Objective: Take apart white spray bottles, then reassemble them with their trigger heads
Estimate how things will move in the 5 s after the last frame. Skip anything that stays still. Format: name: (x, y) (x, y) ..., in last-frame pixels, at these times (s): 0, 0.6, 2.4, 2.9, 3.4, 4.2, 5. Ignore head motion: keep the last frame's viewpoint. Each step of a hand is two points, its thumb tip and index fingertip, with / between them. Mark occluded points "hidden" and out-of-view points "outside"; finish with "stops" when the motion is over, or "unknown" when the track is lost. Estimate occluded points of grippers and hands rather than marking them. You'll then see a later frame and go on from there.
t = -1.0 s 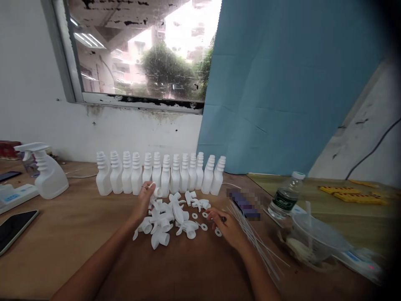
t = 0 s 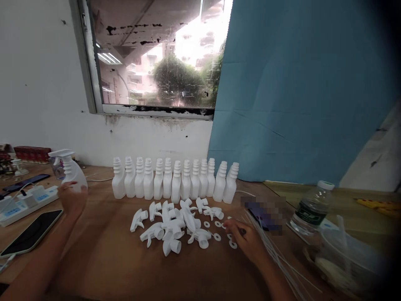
white spray bottle body: (75, 180) (74, 180) hidden (107, 181) (111, 181) stops
white trigger spray head: (62, 155) (78, 147) (266, 201) (252, 199) (244, 202) (186, 209) (172, 210)
thin pick tool with dark handle: (239, 230) (253, 230) hidden hidden (260, 220) (215, 233) (201, 240)
thin translucent dip tube: hidden hidden (283, 263) (267, 248) (265, 261) hidden hidden
left hand: (86, 185)/(78, 183) (69, 187)/(52, 186) unknown
right hand: (228, 222)/(223, 229) (243, 214)/(233, 220) (262, 209)/(277, 223) (252, 202)/(253, 204) (244, 211)/(245, 212) (228, 214)/(207, 220) (197, 236)/(187, 233)

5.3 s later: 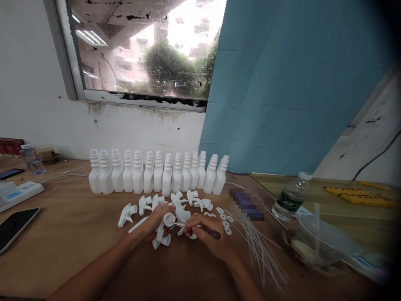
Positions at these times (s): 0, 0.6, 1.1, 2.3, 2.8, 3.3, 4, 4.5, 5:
white trigger spray head: (167, 222) (157, 201) (145, 231) (154, 261) (160, 267) (185, 260) (181, 251) stops
thin pick tool with dark handle: (204, 228) (215, 226) (250, 215) (276, 232) stops
small white ring gasket: hidden hidden hidden hidden hidden hidden (205, 227) (182, 244) (182, 247)
left hand: (175, 204)/(171, 217) (167, 195)/(165, 198) (151, 229)/(148, 220) (153, 258)/(158, 249) (163, 282)/(168, 268) (178, 265)/(188, 256) (174, 260)/(182, 238) (173, 259)/(180, 246) (175, 261)/(184, 252)
right hand: (193, 226)/(187, 230) (203, 219)/(193, 212) (236, 205)/(229, 208) unknown

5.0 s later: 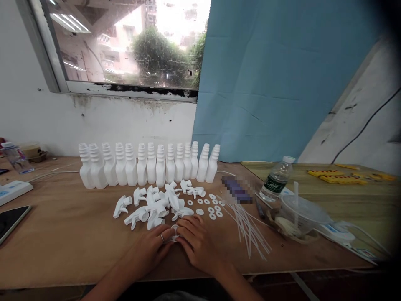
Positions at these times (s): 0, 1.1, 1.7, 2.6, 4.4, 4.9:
white spray bottle body: (86, 170) (86, 170) (86, 170) (86, 170) (70, 165) (128, 190)
white trigger spray head: (174, 235) (174, 234) (175, 233) (173, 236) (270, 178) (274, 177)
thin translucent dip tube: hidden (250, 221) (179, 194) (178, 195) (221, 173) (207, 172)
left hand: (170, 243)/(178, 234) (168, 241)/(172, 223) (168, 242)/(174, 226) (169, 242)/(172, 228) (75, 172)/(80, 171) (112, 189)/(116, 185)
right hand: (181, 236)/(175, 233) (246, 206)/(247, 213) (182, 191)/(180, 199) (180, 197)/(178, 213) (258, 181)/(254, 177) (268, 182)/(253, 177)

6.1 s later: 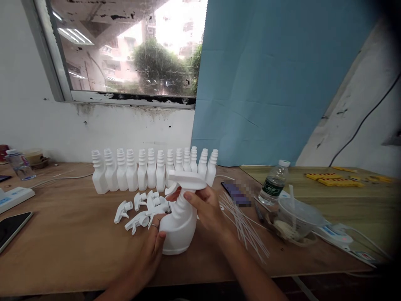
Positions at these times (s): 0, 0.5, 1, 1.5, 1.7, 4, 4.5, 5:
white spray bottle body: (178, 229) (175, 235) (175, 234) (176, 232) (177, 234) hidden (73, 174) (73, 174)
white trigger spray head: (186, 181) (182, 182) (181, 183) (181, 184) (180, 186) hidden (59, 147) (59, 147)
white trigger spray head: (137, 222) (137, 222) (137, 222) (137, 222) (137, 222) (137, 222) (140, 219) (147, 235)
left hand: (163, 229)/(172, 218) (177, 183)/(174, 171) (176, 183)/(174, 179) (176, 185)/(175, 180) (174, 186)/(174, 181) unknown
right hand: (185, 194)/(179, 188) (175, 195)/(179, 187) (174, 195)/(181, 179) (174, 197)/(177, 188) (179, 196)/(175, 191) (220, 212)/(223, 221) (203, 216)/(195, 216) (201, 214)/(198, 213)

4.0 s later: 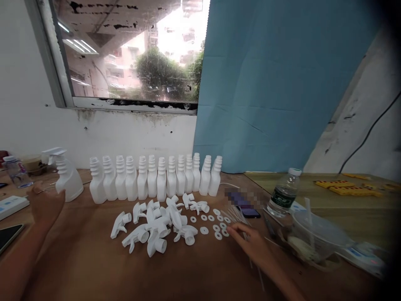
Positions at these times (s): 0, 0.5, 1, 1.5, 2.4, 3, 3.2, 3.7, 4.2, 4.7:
white trigger spray head: (135, 237) (139, 235) (146, 255) (173, 265) (176, 267) stops
thin translucent dip tube: hidden hidden hidden hidden hidden (254, 239) (249, 236) (251, 195) (187, 221) (187, 217)
small white ring gasket: (204, 230) (204, 230) (204, 229) (176, 260) hidden hidden hidden hidden hidden hidden
right hand: (227, 228)/(231, 237) (208, 231)/(200, 230) (206, 229)/(202, 228) (184, 267)/(176, 266) (188, 284)/(172, 265) (256, 233)/(251, 237) (253, 235)/(251, 242) (257, 211)/(253, 204) (189, 212)/(192, 232) (186, 219)/(187, 239)

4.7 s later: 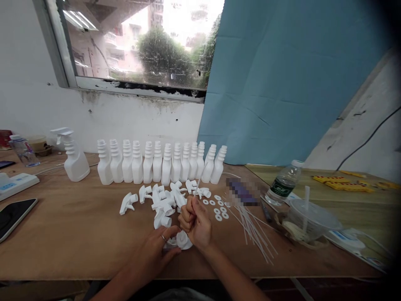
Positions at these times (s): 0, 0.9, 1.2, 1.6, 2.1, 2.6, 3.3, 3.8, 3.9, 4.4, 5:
white trigger spray head: (182, 241) (179, 242) (177, 243) (182, 242) (182, 242) (178, 240) (253, 244) (298, 222) (300, 217) (318, 210) (324, 214)
white spray bottle body: (105, 166) (105, 166) (105, 166) (105, 166) (105, 166) (105, 166) (105, 166) (97, 163) (96, 163) (139, 194) (150, 199)
thin translucent dip tube: (195, 196) (191, 200) (184, 203) (195, 201) (193, 204) (176, 208) (230, 197) (225, 202) (227, 202) (228, 186) (236, 195)
left hand: (177, 249)/(180, 232) (177, 250)/(180, 234) (178, 249)/(181, 237) (177, 249)/(180, 233) (176, 250)/(180, 232) (175, 246)/(174, 233) (129, 172)/(129, 172) unknown
right hand: (195, 197)/(195, 215) (193, 203)/(190, 222) (186, 205)/(183, 223) (203, 205)/(192, 208) (198, 226)/(188, 225) (242, 226)/(238, 211) (240, 243)/(246, 224) (277, 222)/(272, 206) (279, 217)/(271, 203) (309, 212)/(286, 197) (309, 216)/(295, 205)

